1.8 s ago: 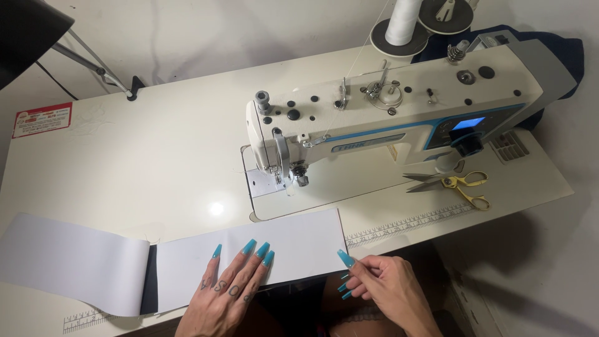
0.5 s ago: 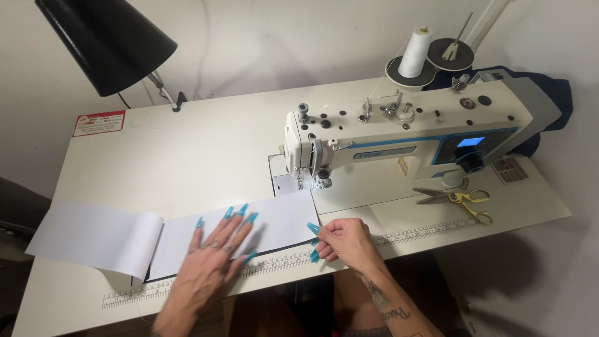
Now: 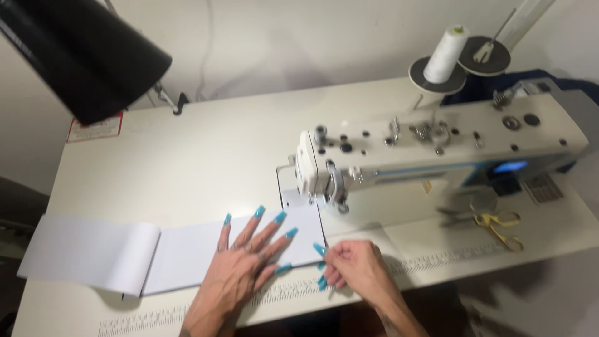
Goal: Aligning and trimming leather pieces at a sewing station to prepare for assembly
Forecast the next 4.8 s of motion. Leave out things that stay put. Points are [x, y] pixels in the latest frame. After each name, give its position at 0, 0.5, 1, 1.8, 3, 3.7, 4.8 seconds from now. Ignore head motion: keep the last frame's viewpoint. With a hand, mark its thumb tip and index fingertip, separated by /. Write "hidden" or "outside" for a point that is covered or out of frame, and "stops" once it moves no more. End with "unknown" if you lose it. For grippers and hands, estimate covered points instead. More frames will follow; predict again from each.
white and black leather strip: [183, 256] [185, 253] [182, 251] [181, 249] [179, 254] [181, 265] [178, 271]
left hand: [281, 267]/[292, 232] [280, 272]/[289, 231] [280, 265]/[289, 230] [279, 264]/[288, 228] [284, 268]/[287, 229] [309, 273]/[297, 236] [306, 290]/[298, 286]
right hand: [325, 259]/[324, 265] [323, 256]/[323, 265] [321, 250]/[322, 261] [320, 247]/[322, 260] [330, 252]/[331, 260] [347, 274]/[353, 260] [336, 259]/[345, 246]

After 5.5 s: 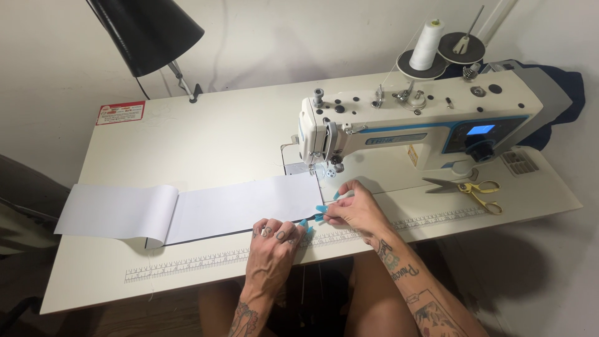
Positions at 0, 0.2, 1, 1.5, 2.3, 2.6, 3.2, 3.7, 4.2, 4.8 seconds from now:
left hand: [303, 231]/[294, 236] [299, 230]/[294, 237] [307, 235]/[307, 224] [300, 239]/[302, 232] [311, 205]/[303, 181] [295, 209]/[282, 183] [304, 208]/[294, 185] [305, 205]/[297, 185] [307, 205]/[299, 183] [302, 202]/[295, 178]
right hand: [326, 211]/[338, 197] [326, 210]/[340, 196] [331, 222]/[335, 200] [324, 241]/[320, 214] [313, 273]/[317, 220] [314, 274]/[316, 219] [315, 276]/[317, 223] [314, 275]/[318, 221] [375, 229]/[394, 191] [440, 199]/[442, 185]

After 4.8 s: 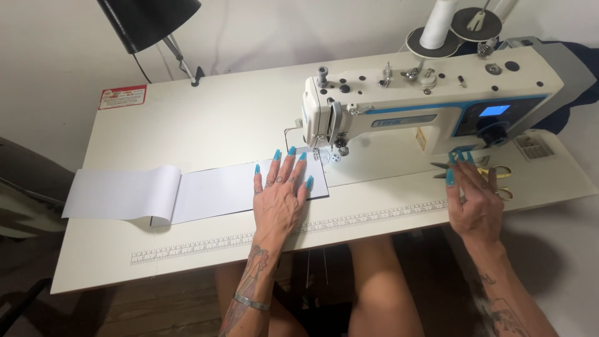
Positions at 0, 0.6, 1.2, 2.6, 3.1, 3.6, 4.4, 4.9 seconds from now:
white and black leather strip: [197, 194] [201, 192] [200, 188] [195, 165] [194, 158] [192, 145] stops
left hand: [308, 182]/[301, 158] [309, 185]/[303, 163] [309, 180]/[303, 156] [299, 157]/[297, 139] [298, 152]/[298, 134] [295, 148]/[300, 130] [297, 148]/[301, 130] [297, 144]/[299, 123]
right hand: [450, 180]/[452, 166] [455, 180]/[456, 160] [449, 180]/[463, 154] [446, 178]/[460, 151] [444, 179]/[459, 152] [444, 180]/[458, 152] [443, 182]/[455, 157] [443, 180]/[465, 153]

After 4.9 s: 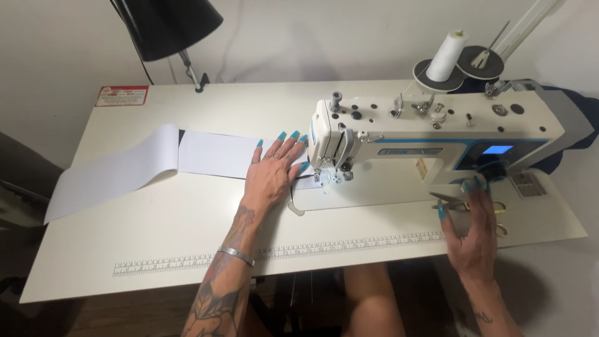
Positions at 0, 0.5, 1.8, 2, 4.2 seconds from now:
white and black leather strip: [191, 154] [198, 145] [262, 242] [308, 247] hidden
left hand: [302, 162]/[304, 141] [303, 161]/[303, 134] [285, 179]/[280, 188] [300, 195]/[297, 207] unknown
right hand: [445, 212]/[470, 188] [440, 223]/[470, 191] [504, 242]/[516, 216] [496, 241]/[504, 218] [507, 232]/[501, 205]

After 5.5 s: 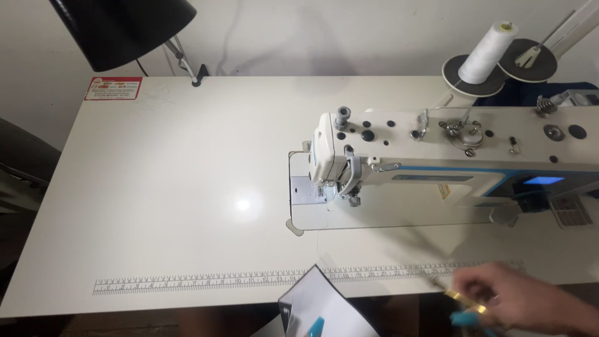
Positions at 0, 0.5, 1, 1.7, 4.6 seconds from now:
white and black leather strip: hidden hidden [271, 296] [241, 267] [298, 328]
gold-handled scissors: [454, 294] [343, 279] [276, 260] [254, 218] [357, 303]
right hand: [449, 321]/[472, 312] [349, 301]/[381, 299] [270, 277]/[305, 282] [249, 226]/[275, 249] [357, 327]/outside

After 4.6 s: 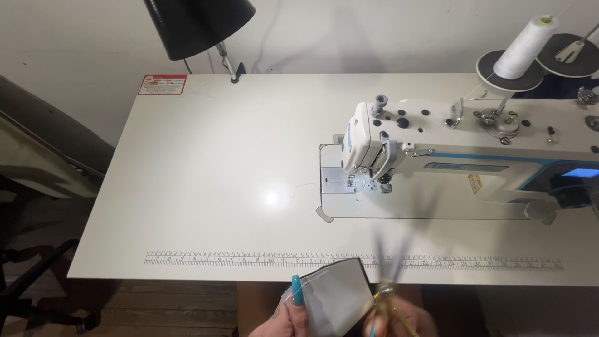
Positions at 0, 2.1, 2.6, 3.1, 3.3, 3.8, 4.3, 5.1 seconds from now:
white and black leather strip: [331, 300] [363, 306] [364, 309] [364, 318] [367, 317] [352, 322] [356, 315] hidden
gold-handled scissors: [385, 289] hidden hidden hidden [453, 288] [424, 296] [414, 289] outside
left hand: [305, 294]/[314, 290] [337, 306]/[343, 301] [338, 310]/[341, 298] [353, 310]/[358, 311] [345, 304]/[357, 316] [263, 290]/[282, 295] [336, 292]/[329, 282] unknown

